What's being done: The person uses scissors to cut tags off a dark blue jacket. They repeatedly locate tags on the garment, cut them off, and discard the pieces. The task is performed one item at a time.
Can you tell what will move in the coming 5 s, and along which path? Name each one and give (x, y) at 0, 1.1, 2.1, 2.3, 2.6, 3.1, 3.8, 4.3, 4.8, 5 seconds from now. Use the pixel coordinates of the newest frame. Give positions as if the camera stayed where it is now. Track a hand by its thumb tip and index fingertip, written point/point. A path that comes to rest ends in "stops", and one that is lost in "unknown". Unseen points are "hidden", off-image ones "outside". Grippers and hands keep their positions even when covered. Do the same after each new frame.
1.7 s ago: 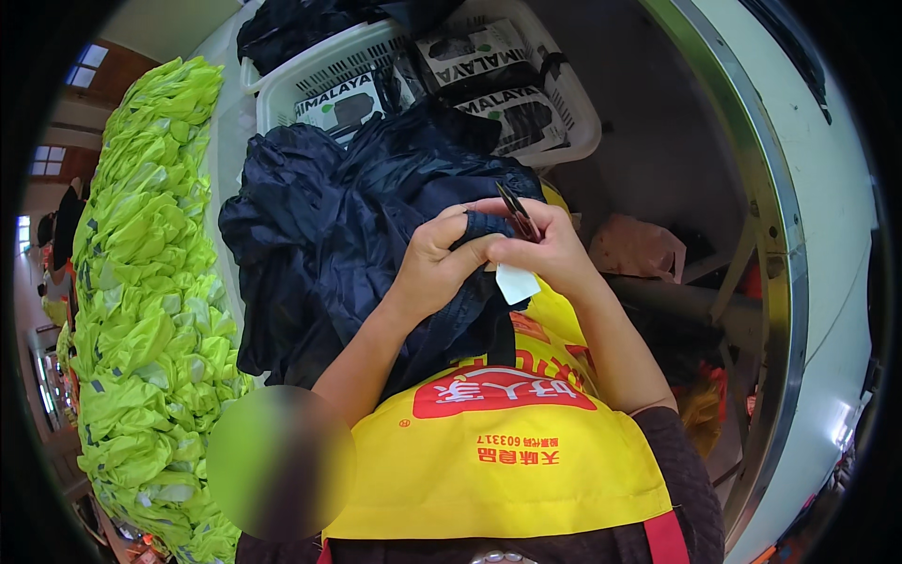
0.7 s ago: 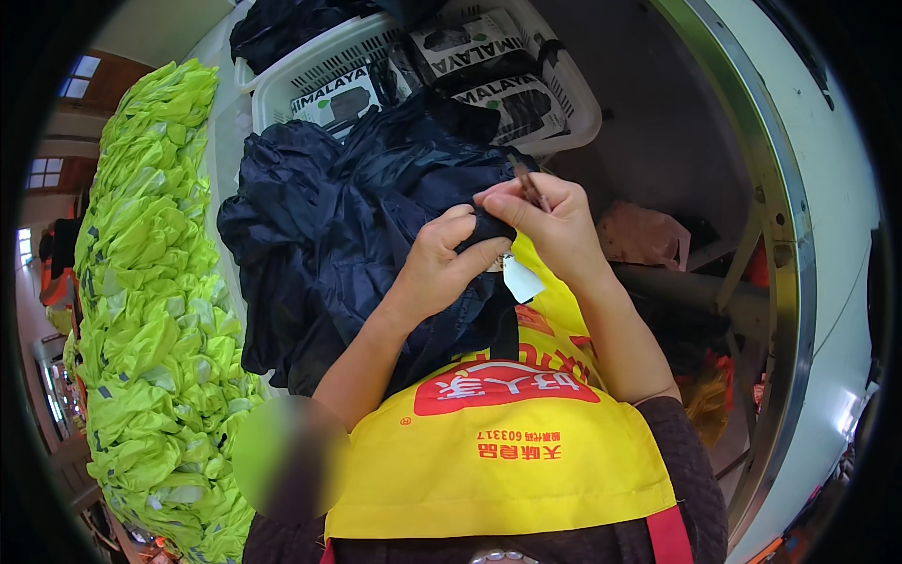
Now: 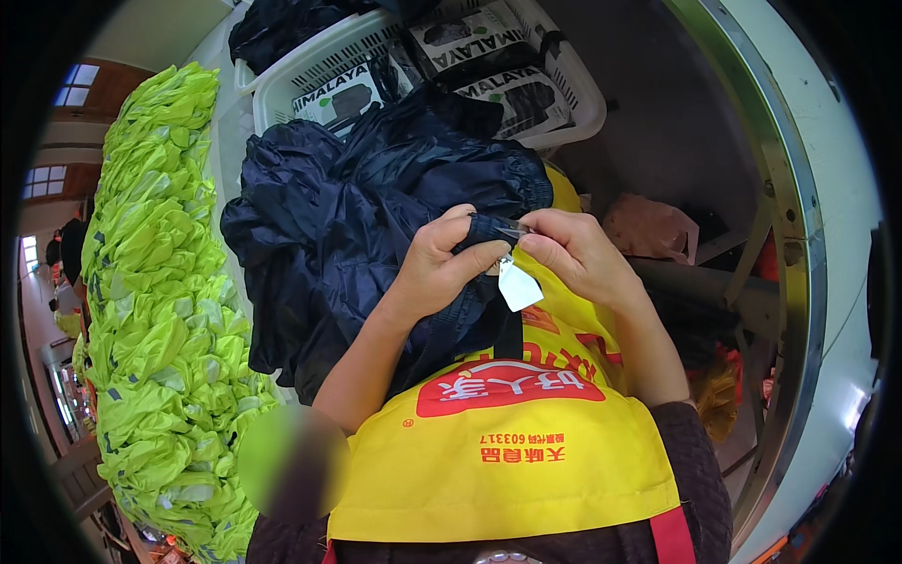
small metal thread snips: (519, 231) (515, 238) (527, 216) (576, 204) (530, 229) (535, 213) (541, 188) (491, 255) (451, 300) (443, 309)
dark navy garment: (402, 230) (405, 231) (421, 230) (415, 228) (413, 229) (405, 233) (384, 240) (346, 269) (366, 263) (367, 257)
left hand: (502, 254)/(509, 244) (507, 273)/(512, 260) (504, 276)/(499, 267) (505, 274)/(506, 265) (506, 274)/(509, 265) (511, 280)/(512, 272) (423, 283)/(414, 260) (315, 224)/(316, 191) (348, 219)/(337, 204) (363, 204)/(370, 190)
right hand: (523, 242)/(522, 239) (526, 247)/(526, 252) (516, 224)/(534, 230) (544, 203)/(545, 210) (536, 237)/(534, 246) (535, 219)/(537, 238) (511, 204)/(514, 191) (429, 275)/(446, 224) (443, 284)/(438, 282) (428, 294)/(422, 290)

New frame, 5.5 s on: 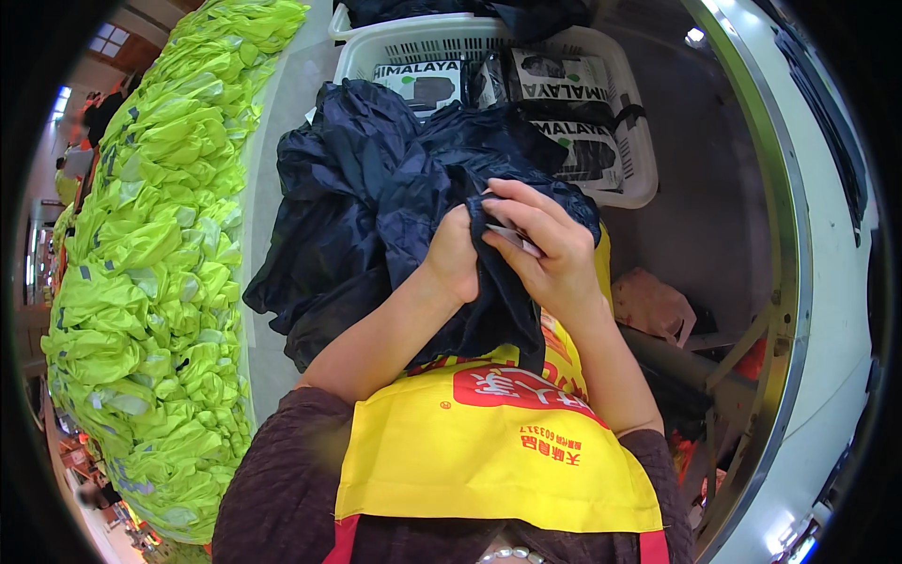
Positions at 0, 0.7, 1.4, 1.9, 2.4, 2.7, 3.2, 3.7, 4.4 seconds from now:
small metal thread snips: (513, 237) (530, 305) (664, 297) (677, 235) (612, 293) (626, 295) (633, 301) (621, 304) (608, 309)
dark navy garment: (444, 226) (468, 220) (525, 221) (521, 232) (516, 235) (518, 234) (524, 232) (528, 231) (532, 232)
left hand: (496, 199)/(518, 204) (432, 172)/(469, 163) (501, 300)/(519, 283) (484, 318)/(495, 314) (497, 321)/(515, 319) (503, 323)/(519, 320) (547, 320)/(556, 299) (550, 306)/(550, 297) (547, 304)/(552, 300)
right hand: (500, 231)/(505, 211) (518, 317)/(534, 296) (629, 283)/(636, 288) (651, 222)/(662, 230) (584, 293)/(599, 297) (597, 298)/(611, 299) (596, 305)/(610, 302) (587, 310)/(599, 306) (591, 311)/(591, 313)

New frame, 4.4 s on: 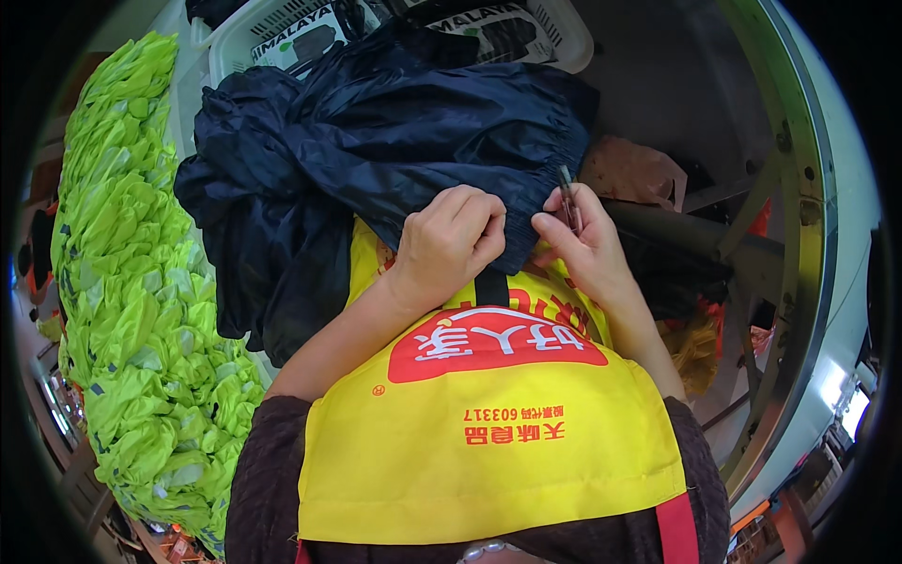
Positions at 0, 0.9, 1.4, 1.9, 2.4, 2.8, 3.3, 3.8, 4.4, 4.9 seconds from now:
small metal thread snips: (569, 200) (540, 210) (598, 171) (580, 172) (597, 194) (588, 179) (589, 180) (598, 169) (493, 118) (444, 101)
dark navy garment: (437, 144) (436, 145) (423, 140) (400, 153) (407, 142) (404, 144) (409, 144) (400, 146) (400, 144) (397, 138)
left hand: (491, 219)/(492, 213) (509, 263)/(495, 222) (379, 178)/(392, 149) (382, 214)/(378, 192) (351, 104)/(349, 122) (361, 113)/(354, 98) (367, 162)/(357, 154) (345, 148)/(345, 129) (402, 178)/(380, 155) (407, 178)/(389, 146)
right hand: (548, 210)/(550, 211) (540, 225)/(553, 210) (569, 159)/(583, 165) (545, 170)/(577, 184) (553, 195)/(583, 194) (550, 184)/(572, 182) (551, 186)/(572, 184) (563, 183)/(581, 178) (477, 136)/(510, 120) (423, 120)/(436, 111)

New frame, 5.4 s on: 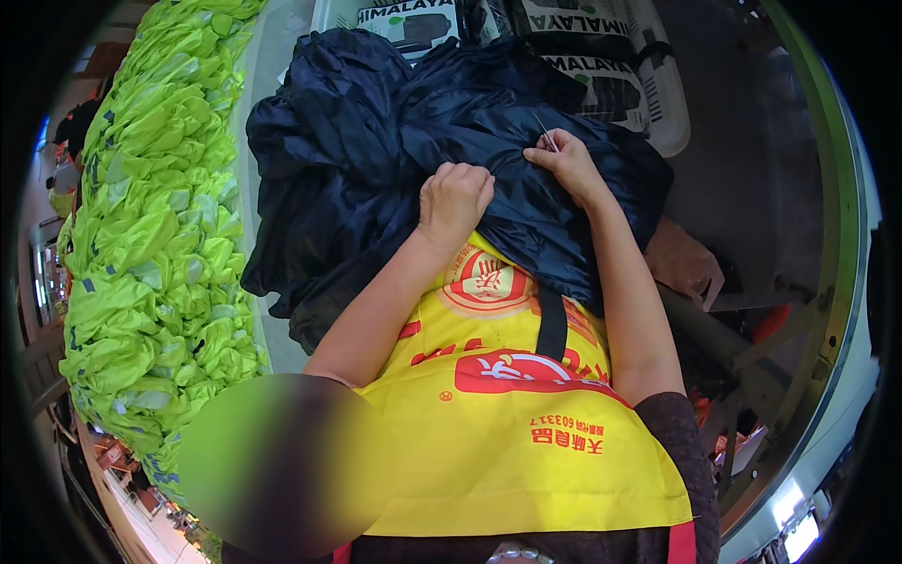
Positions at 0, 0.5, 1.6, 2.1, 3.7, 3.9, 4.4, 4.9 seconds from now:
small metal thread snips: (548, 138) (553, 144) (477, 196) (677, 236) (467, 116) (471, 98) (512, 102) (501, 126)
dark navy garment: (500, 166) (503, 167) (494, 164) (501, 169) (376, 181) (368, 183) (392, 183) (374, 182)
left hand: (490, 183)/(484, 179) (478, 195)/(470, 195) (455, 197)/(450, 203) (347, 166)/(362, 133) (316, 245)/(289, 233) (309, 240)/(291, 227) (293, 325)/(296, 295) (295, 270)/(316, 230)
right hand: (525, 154)/(538, 150) (528, 153)/(542, 148) (493, 216)/(503, 212) (659, 216)/(664, 224) (446, 124)/(459, 122) (454, 113)/(468, 127) (492, 102)/(495, 119) (477, 117)/(465, 111)

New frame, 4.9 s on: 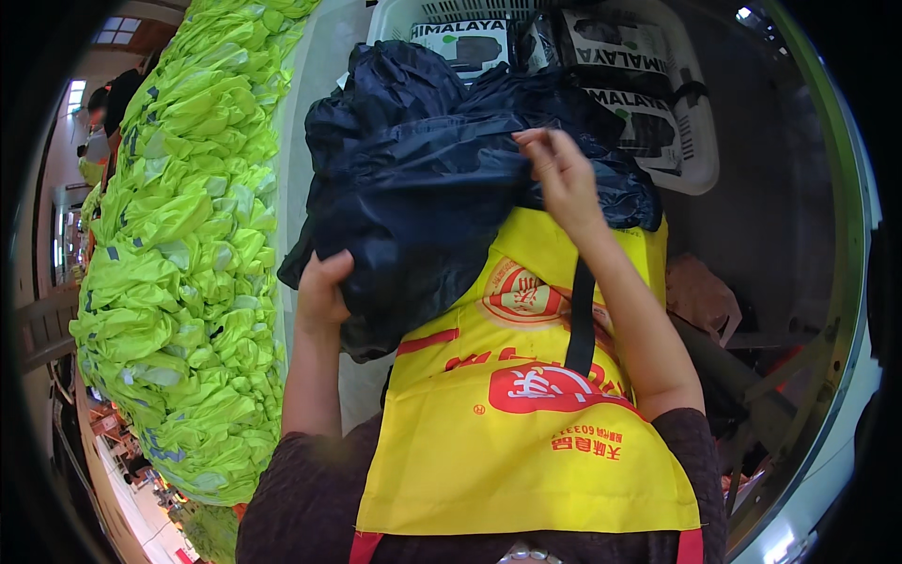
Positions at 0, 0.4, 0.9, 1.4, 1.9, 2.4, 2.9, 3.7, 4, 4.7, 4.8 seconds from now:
small metal thread snips: (549, 153) (539, 173) (525, 202) (528, 222) (489, 159) (490, 196) (524, 169) (496, 268) (674, 192) (500, 282) (519, 283)
dark navy garment: (437, 190) (453, 215) (457, 210) (430, 199) (427, 203) (439, 186) (439, 188) (484, 176) (500, 157) (485, 180) (484, 185)
left hand: (351, 262)/(373, 228) (436, 362)/(448, 331) (373, 214)/(376, 235) (316, 150)/(354, 147) (363, 250)/(372, 229) (339, 181)/(362, 171) (350, 184)/(369, 181) (445, 148)/(438, 109) (500, 230)/(485, 226) (515, 202)/(513, 182) (504, 182)/(504, 175)
right hand: (534, 143)/(523, 136) (522, 185)/(516, 167) (532, 205)/(523, 191) (518, 223)/(512, 209) (499, 161)/(487, 152) (476, 204)/(481, 188) (513, 181)/(515, 188) (517, 266)/(499, 257) (646, 188)/(658, 180) (503, 296)/(503, 255) (516, 285)/(519, 258)

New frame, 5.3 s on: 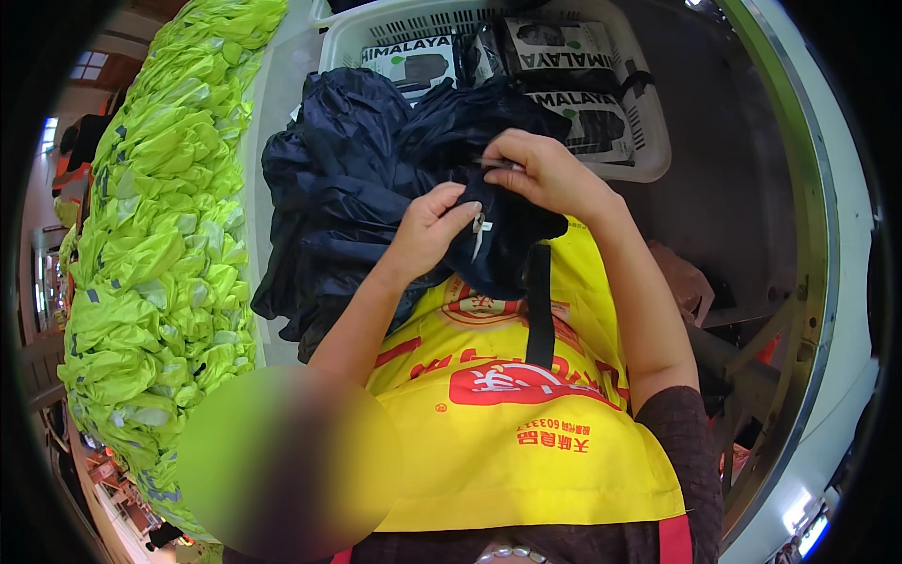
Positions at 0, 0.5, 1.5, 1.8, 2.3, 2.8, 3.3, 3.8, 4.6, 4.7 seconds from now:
small metal thread snips: (500, 165) (589, 135) (535, 131) (512, 122) (493, 125) (536, 147) (554, 150) (543, 183) (552, 170) (539, 185)
dark navy garment: (437, 197) (462, 175) (460, 180) (457, 175) (448, 168) (443, 160) (447, 166) stops
left hand: (476, 213)/(480, 201) (508, 212)/(528, 192) (529, 217)/(525, 216) (523, 215)/(521, 218) (525, 194)/(517, 187) (519, 182)/(520, 171) (524, 189)/(523, 181) (518, 194)/(520, 190) (520, 211)/(521, 207) (520, 213)/(522, 207)
right hand: (493, 175)/(491, 157) (560, 140)/(566, 148) (509, 133)/(527, 135) (489, 125)/(510, 128) (480, 138)/(472, 146) (502, 163)/(490, 149) (527, 143)/(512, 143) (557, 190)/(545, 192) (555, 181)/(543, 189) (550, 191)/(542, 195)

